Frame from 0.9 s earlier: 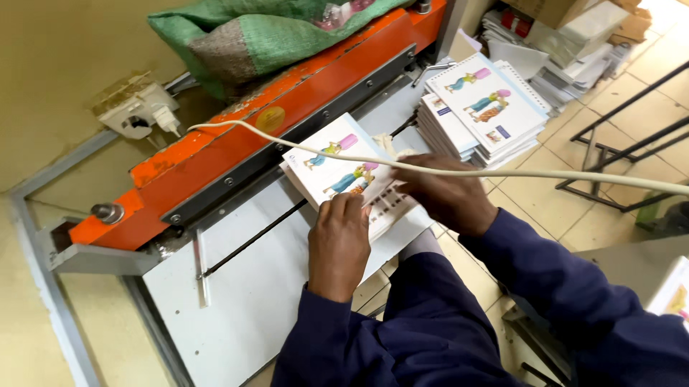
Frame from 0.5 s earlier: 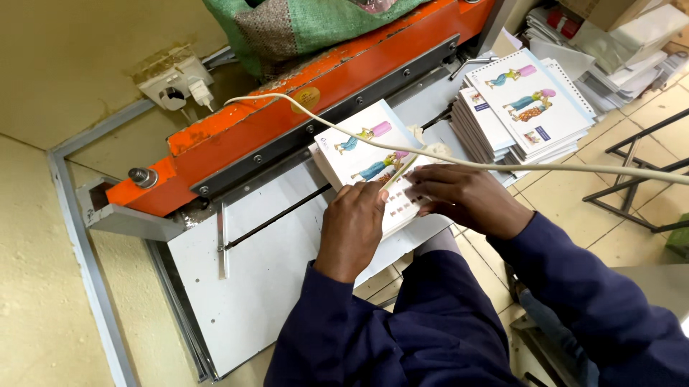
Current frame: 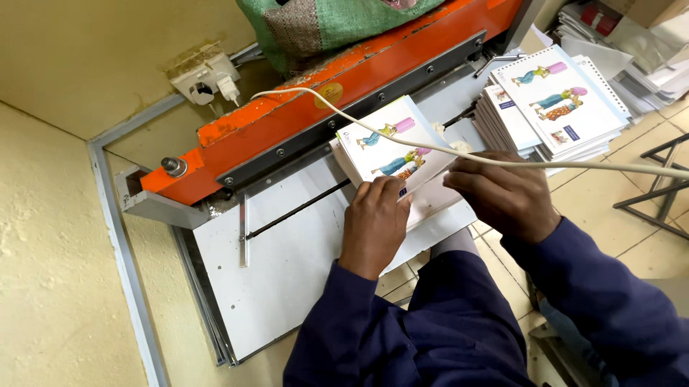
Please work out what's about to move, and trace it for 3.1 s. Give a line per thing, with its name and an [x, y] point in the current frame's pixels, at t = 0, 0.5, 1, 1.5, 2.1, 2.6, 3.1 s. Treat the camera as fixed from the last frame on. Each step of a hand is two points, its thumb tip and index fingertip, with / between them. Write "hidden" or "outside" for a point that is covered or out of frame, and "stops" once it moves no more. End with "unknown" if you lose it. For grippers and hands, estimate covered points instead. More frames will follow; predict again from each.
left hand: [410, 193]/[402, 183] [417, 199]/[402, 185] [414, 198]/[403, 187] [407, 197]/[401, 186] [414, 207]/[402, 188] [412, 203]/[401, 188] [403, 207]/[402, 188]
right hand: [449, 186]/[445, 185] [443, 191]/[442, 188] [437, 204]/[440, 191] [446, 210]/[448, 203] [440, 191]/[444, 188] [436, 204]/[443, 193] [489, 150]/[480, 173]

